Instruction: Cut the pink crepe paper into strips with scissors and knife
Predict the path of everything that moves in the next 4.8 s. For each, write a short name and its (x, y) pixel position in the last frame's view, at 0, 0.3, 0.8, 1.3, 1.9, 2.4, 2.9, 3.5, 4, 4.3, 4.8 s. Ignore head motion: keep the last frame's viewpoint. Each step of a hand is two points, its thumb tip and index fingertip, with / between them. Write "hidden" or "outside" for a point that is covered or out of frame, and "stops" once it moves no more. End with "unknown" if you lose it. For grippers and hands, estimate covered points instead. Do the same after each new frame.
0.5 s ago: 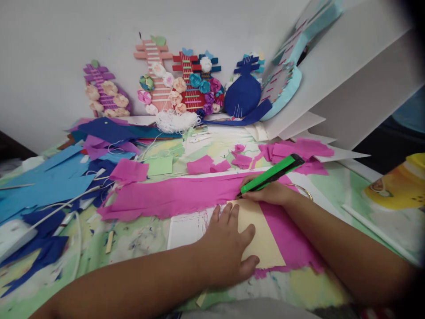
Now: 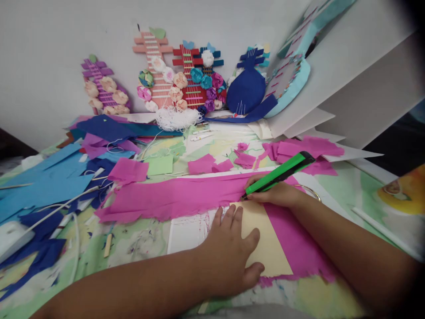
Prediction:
green and black utility knife: (279, 174) (279, 175) (281, 178) (280, 174) (282, 174) (283, 172) (283, 174) (285, 174) (294, 169) (291, 171) (295, 174)
right hand: (248, 197)/(246, 193) (248, 197)/(246, 194) (250, 199)/(244, 193) (251, 199)/(247, 194) (253, 198)/(249, 193) (254, 198)/(251, 192) (253, 199)/(250, 192) (256, 199)/(251, 192) (264, 194)/(259, 187) (261, 197)/(256, 190) (264, 198)/(259, 190)

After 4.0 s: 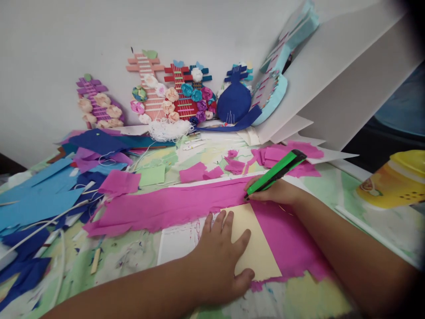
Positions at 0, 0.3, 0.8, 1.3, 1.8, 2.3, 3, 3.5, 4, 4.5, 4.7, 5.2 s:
green and black utility knife: (276, 173) (273, 175) (277, 178) (275, 174) (275, 175) (286, 170) (277, 174) (282, 174) (282, 175) (274, 174) (280, 170) (269, 173)
right hand: (250, 198)/(246, 192) (247, 202)/(243, 196) (251, 202)/(246, 195) (253, 201)/(248, 194) (253, 201)/(250, 196) (254, 189)/(260, 192) (249, 192)/(258, 196) (251, 189)/(258, 194) (250, 191)/(257, 195) (247, 195)/(256, 198) (250, 189)/(258, 195) (246, 195)/(256, 200)

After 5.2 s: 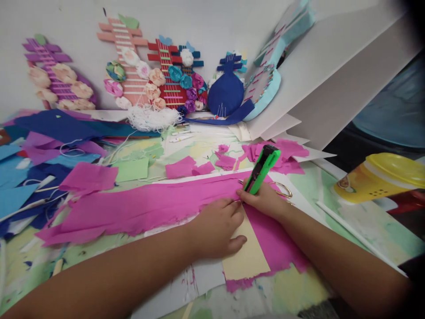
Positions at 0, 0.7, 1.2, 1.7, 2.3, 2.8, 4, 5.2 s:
green and black utility knife: (262, 170) (265, 173) (266, 172) (264, 175) (271, 175) (269, 175) (275, 181) (278, 183)
right hand: (238, 192)/(247, 197) (239, 194)/(249, 199) (241, 194)/(249, 199) (241, 199)/(250, 202) (240, 200)/(250, 198) (243, 200)/(250, 202) (242, 204)/(251, 201) (245, 206)/(254, 208)

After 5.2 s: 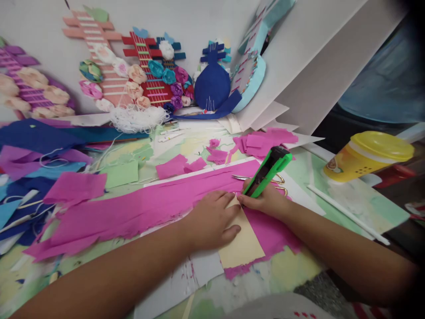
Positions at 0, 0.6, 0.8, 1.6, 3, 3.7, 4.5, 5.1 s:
green and black utility knife: (268, 172) (273, 177) (273, 164) (267, 173) (272, 174) (269, 172) (271, 172) (266, 176)
right hand: (237, 197)/(247, 199) (236, 201)/(244, 196) (243, 190)/(248, 192) (238, 201)/(248, 199) (239, 203)/(249, 199) (241, 201)/(250, 201) (245, 204)/(250, 201) (241, 210)/(251, 203)

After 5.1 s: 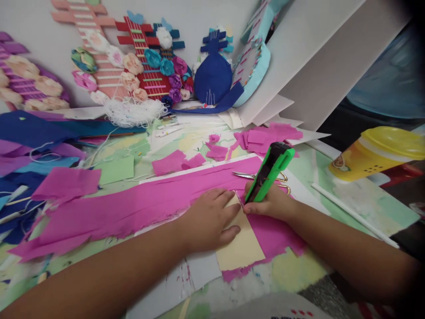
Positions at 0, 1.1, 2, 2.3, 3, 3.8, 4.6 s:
green and black utility knife: (269, 174) (276, 173) (270, 178) (275, 171) (271, 172) (267, 177) (281, 179)
left hand: (238, 228)/(240, 207) (239, 228)/(240, 207) (238, 229)/(240, 207) (239, 228)/(239, 207) (239, 228)/(239, 208) (238, 227)/(240, 208) (239, 230)/(245, 219)
right hand: (241, 210)/(252, 202) (241, 208)/(251, 201) (242, 213)/(256, 208) (242, 206)/(252, 201) (246, 210)/(256, 206) (242, 213)/(254, 210) (250, 211)/(258, 211)

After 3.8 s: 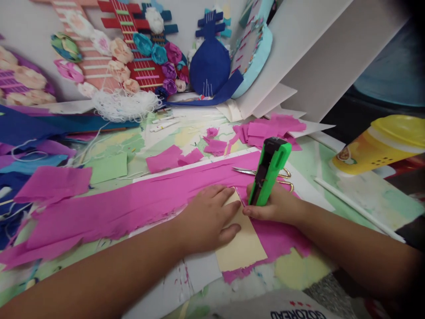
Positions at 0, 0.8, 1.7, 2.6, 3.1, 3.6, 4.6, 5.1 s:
green and black utility knife: (269, 173) (285, 174) (284, 176) (290, 185) (299, 182) (284, 182) (293, 178) (283, 189)
left hand: (239, 226)/(240, 205) (240, 229)/(246, 217) (245, 240)/(248, 225) (243, 240)/(242, 230) (244, 241)/(248, 227) stops
right hand: (242, 212)/(255, 208) (252, 210)/(260, 208) (252, 214)/(261, 208) (247, 220)/(262, 216) (248, 220)/(259, 210) (259, 228)/(264, 214) (262, 225)/(266, 211) (251, 238)/(263, 224)

